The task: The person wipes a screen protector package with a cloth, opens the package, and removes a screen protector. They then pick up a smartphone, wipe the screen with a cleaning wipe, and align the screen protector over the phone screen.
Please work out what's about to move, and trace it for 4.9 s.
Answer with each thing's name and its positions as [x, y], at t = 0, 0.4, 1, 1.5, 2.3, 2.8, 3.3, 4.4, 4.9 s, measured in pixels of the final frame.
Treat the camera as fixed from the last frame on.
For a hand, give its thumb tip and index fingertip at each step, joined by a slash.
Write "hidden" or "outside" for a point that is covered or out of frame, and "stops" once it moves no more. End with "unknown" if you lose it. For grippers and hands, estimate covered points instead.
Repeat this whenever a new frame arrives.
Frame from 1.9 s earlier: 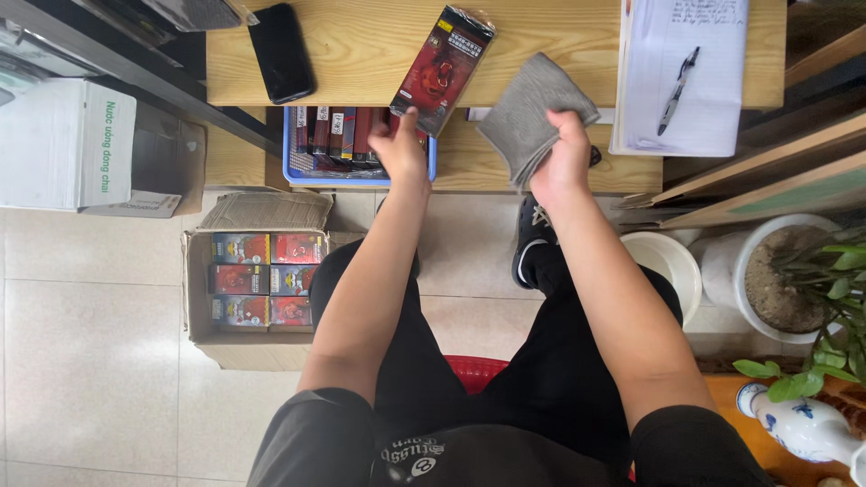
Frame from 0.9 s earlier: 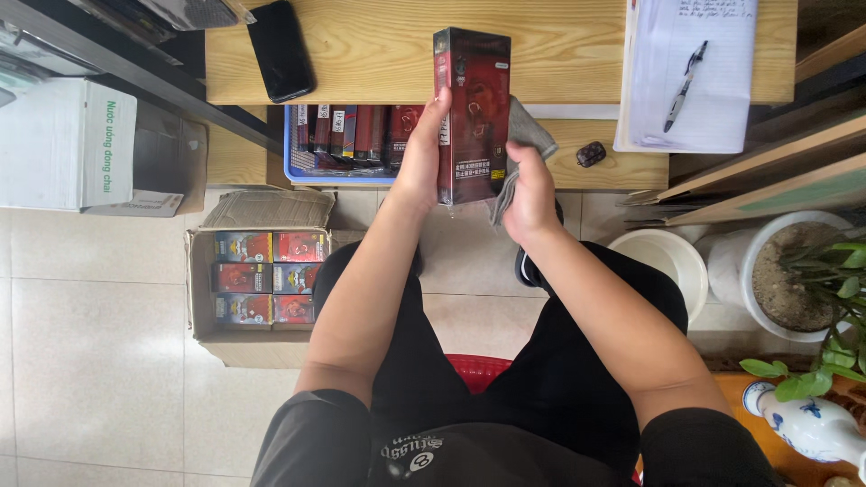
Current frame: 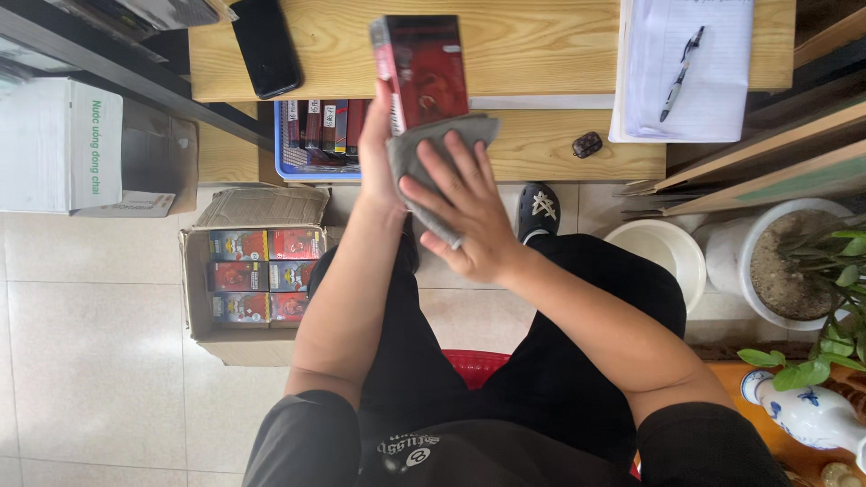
red screen protector package: [422, 97] [397, 102] [466, 158] [406, 97] [489, 175] [441, 95] [366, 101] [525, 209] [524, 199]
gray cloth: [436, 165] [494, 161] [501, 110] [433, 197] [518, 106] [450, 166] [447, 194] [576, 158] [570, 149]
left hand: [380, 90]/[440, 84] [356, 81]/[394, 77] [460, 120]/[482, 84] [360, 84]/[409, 68] [492, 140]/[521, 122] [399, 101]/[458, 102] [308, 92]/[355, 66] [524, 214]/[544, 168] [520, 208]/[541, 156]
right hand: [427, 243]/[405, 189] [541, 164]/[502, 144] [471, 180]/[471, 108] [419, 264]/[388, 218] [508, 158]/[519, 85] [431, 234]/[413, 180] [472, 214]/[432, 184] [611, 202]/[549, 157] [596, 199]/[549, 147]

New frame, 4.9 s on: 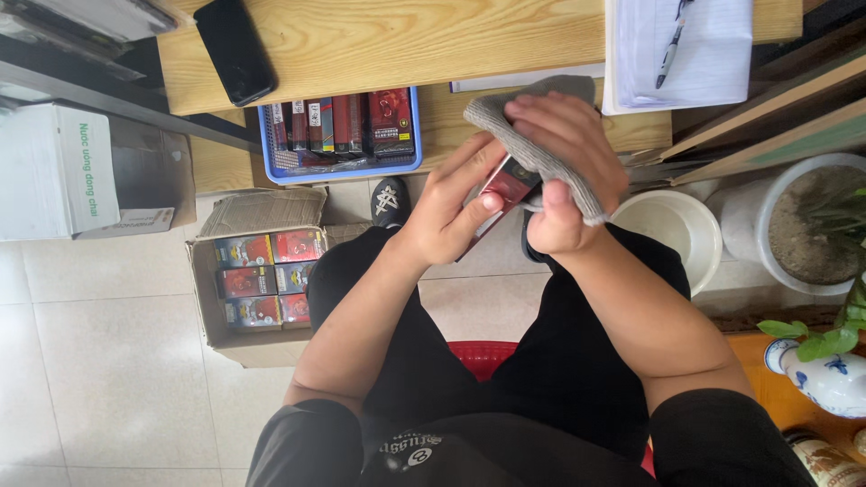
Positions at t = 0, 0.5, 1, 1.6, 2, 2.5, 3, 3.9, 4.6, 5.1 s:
red screen protector package: [501, 192] [500, 177] [476, 151] [393, 110] [425, 118] [399, 112] [357, 96] [380, 102] [346, 81] [484, 133]
gray cloth: [534, 138] [548, 101] [547, 83] [447, 196] [539, 118] [461, 158] [490, 163] [451, 162] [466, 170] [517, 88]
left hand: [494, 203]/[515, 144] [482, 200]/[505, 134] [432, 125]/[471, 124] [352, 96]/[387, 89] [380, 99]/[411, 87] [352, 97]/[372, 122] [306, 88]/[323, 121] [351, 93]/[357, 83] [286, 89]/[361, 38] [473, 137]/[488, 88]
right hand: [565, 192]/[516, 137] [568, 120]/[530, 85] [563, 99]/[539, 42] [477, 233]/[428, 194] [606, 111]/[546, 57] [480, 182]/[433, 136] [549, 143]/[476, 125] [461, 181]/[423, 137] [488, 158]/[446, 127] [535, 151]/[511, 62]

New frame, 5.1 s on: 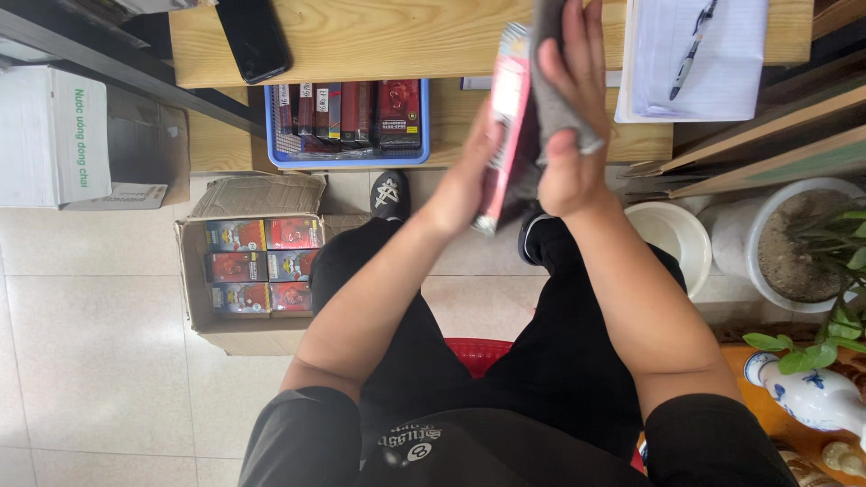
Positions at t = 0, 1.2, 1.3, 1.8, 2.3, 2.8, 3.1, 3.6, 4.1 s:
red screen protector package: [507, 129] [514, 138] [508, 143] [444, 69] [394, 77] [487, 131] [476, 108] [406, 79] [384, 70]
gray cloth: [555, 84] [549, 84] [527, 80] [445, 149] [495, 181] [511, 81] [543, 106] [480, 177] [495, 173]
left hand: [499, 131]/[514, 84] [541, 158]/[498, 87] [532, 157]/[500, 83] [427, 82]/[431, 59] [361, 54]/[377, 54] [472, 106]/[456, 66] [441, 91]/[431, 56] [366, 67]/[364, 51] [319, 62]/[399, 19]
right hand: [567, 148]/[551, 57] [569, 127]/[527, 63] [541, 135]/[504, 78] [456, 210]/[420, 169] [534, 161]/[535, 157] [517, 135]/[496, 76] [565, 115]/[529, 53] [502, 193]/[456, 147] [540, 164]/[481, 121]

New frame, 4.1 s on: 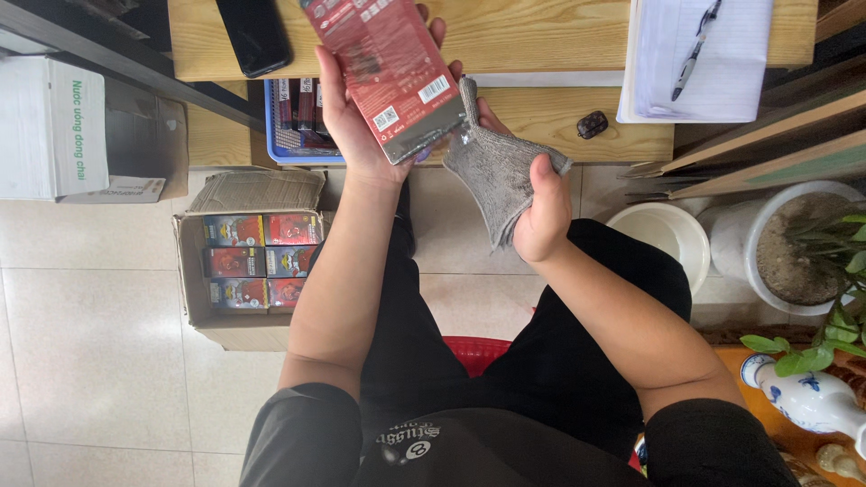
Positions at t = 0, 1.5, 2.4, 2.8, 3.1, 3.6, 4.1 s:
red screen protector package: [386, 65] [427, 87] [444, 59] [379, 67] [400, 82] [497, 170] [405, 84]
gray cloth: [497, 170] [520, 126] [456, 129] [426, 172] [510, 135] [496, 110] [437, 175]
left hand: [320, 56]/[401, 13] [392, 71]/[422, 51] [401, 90]/[444, 71] [323, 69]/[363, 47] [392, 70]/[371, 40] [475, 126]/[488, 82] [387, 61]/[403, 72]
right hand: [542, 162]/[483, 118] [571, 104]/[531, 90] [446, 201]/[417, 144] [431, 244]/[388, 203] [555, 129]/[508, 99] [505, 161]/[478, 105] [447, 230]/[409, 199]

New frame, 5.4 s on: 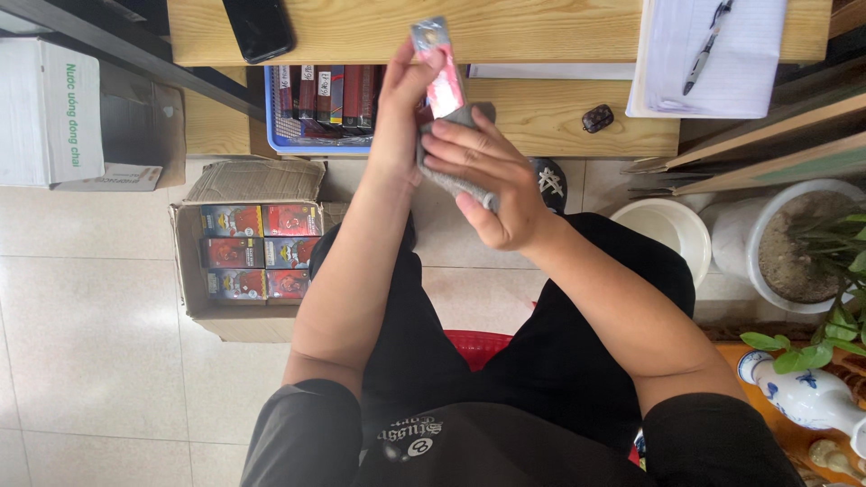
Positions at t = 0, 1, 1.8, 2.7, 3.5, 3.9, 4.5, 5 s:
red screen protector package: [441, 78] [487, 125] [394, 66] [374, 69] [440, 87] [351, 55] [424, 62] [442, 75]
gray cloth: [453, 154] [541, 81] [439, 165] [463, 179] [535, 127] [504, 148] [538, 130] [555, 131]
left hand: [438, 63]/[433, 41] [464, 69]/[520, 74] [324, 37]/[404, 24] [298, 97]/[324, 35] [391, 157]/[404, 79] [276, 85]/[310, 22] [450, 69]/[410, 40] [533, 110]/[498, 94]
right hand: [457, 195]/[426, 169] [551, 129]/[528, 58] [431, 221]/[393, 181] [500, 145]/[466, 131] [574, 106]/[533, 87] [575, 121]/[522, 105] [579, 126]/[540, 91] [612, 111]/[553, 69]

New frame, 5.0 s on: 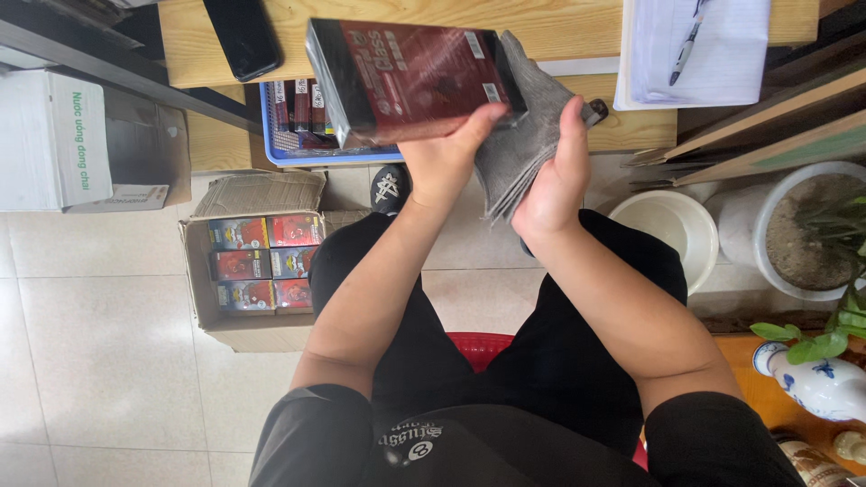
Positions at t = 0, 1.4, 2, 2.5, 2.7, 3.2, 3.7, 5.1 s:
red screen protector package: [413, 81] [423, 93] [391, 74] [382, 69] [408, 75] [379, 55] [351, 42] [410, 46]
gray cloth: [525, 130] [459, 131] [512, 101] [485, 144] [517, 125] [505, 128] [558, 80] [550, 20]
left hand: [505, 109]/[470, 96] [390, 75]/[457, 59] [357, 69]/[404, 42] [416, 76]/[388, 46] [461, 100]/[429, 73] [466, 81]/[426, 61] [434, 54]/[355, 42] [416, 66]/[418, 56]
right hand: [577, 106]/[519, 68] [469, 169]/[460, 98] [545, 76]/[550, 86] [510, 149]/[500, 113] [547, 119]/[519, 83] [558, 100]/[496, 74] [618, 43]/[573, 48] [494, 101]/[492, 75]

